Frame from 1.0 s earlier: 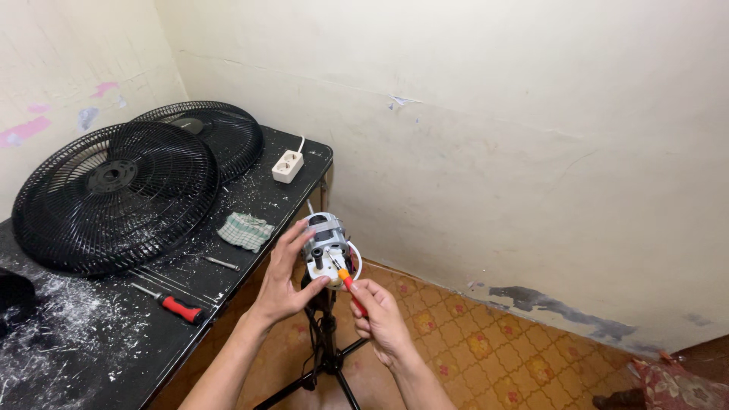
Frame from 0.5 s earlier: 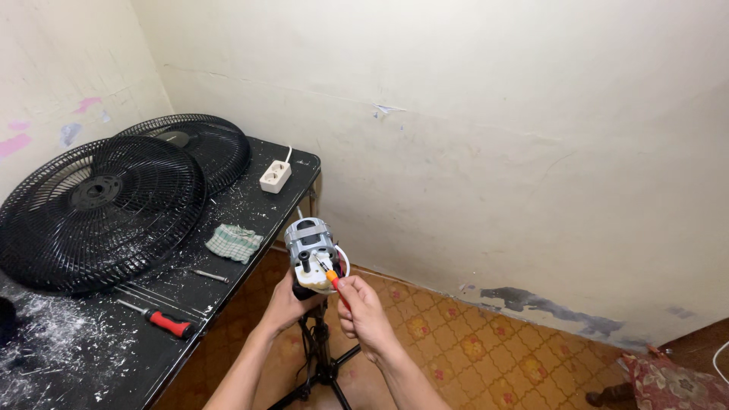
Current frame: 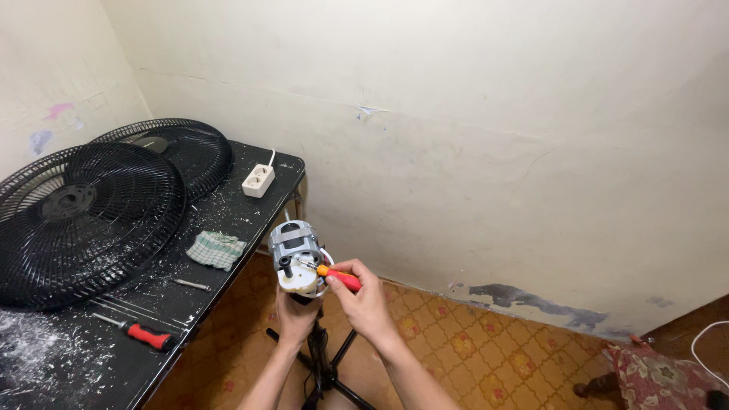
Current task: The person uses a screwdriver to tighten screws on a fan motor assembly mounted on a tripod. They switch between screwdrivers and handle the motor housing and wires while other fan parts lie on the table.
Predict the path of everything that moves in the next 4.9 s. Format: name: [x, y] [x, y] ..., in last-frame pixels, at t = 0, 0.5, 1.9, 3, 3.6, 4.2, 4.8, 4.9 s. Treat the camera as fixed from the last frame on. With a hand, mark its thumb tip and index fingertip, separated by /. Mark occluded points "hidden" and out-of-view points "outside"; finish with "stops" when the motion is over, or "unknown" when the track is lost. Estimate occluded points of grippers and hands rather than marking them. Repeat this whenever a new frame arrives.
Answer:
red and orange screwdriver: [331, 274] [305, 290] [321, 322] [280, 309] [249, 272] stops
left hand: [320, 294]/[304, 271] [312, 290]/[303, 270] [307, 287]/[299, 267] [271, 322]/[278, 303] [242, 283]/[242, 264] [245, 284]/[244, 266] stops
right hand: [330, 276]/[333, 271] [310, 298]/[303, 292] [315, 318]/[321, 316] [290, 312]/[303, 308] [289, 261]/[283, 245] stops

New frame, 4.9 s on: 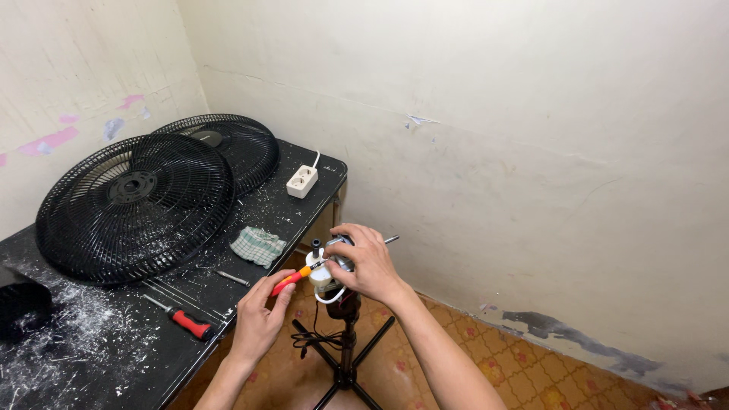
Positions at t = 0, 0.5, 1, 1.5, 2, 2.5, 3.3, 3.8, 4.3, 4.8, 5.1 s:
red and orange screwdriver: [296, 276] [296, 279] [302, 281] [304, 278] [302, 272] [305, 272] [305, 269] stops
left hand: [292, 287]/[291, 270] [291, 290]/[279, 278] [300, 293]/[286, 281] [301, 290]/[290, 274] [297, 284]/[286, 268] [300, 284]/[286, 268] [300, 277]/[292, 260] [306, 269]/[300, 257] [305, 274]/[298, 259] stops
right hand: [329, 265]/[330, 256] [332, 265]/[334, 256] [334, 268]/[337, 249] [338, 261]/[337, 230] [337, 261]/[336, 239] [339, 261]/[338, 248] [340, 262]/[349, 235] [345, 261]/[356, 235] [345, 262]/[351, 240] stops

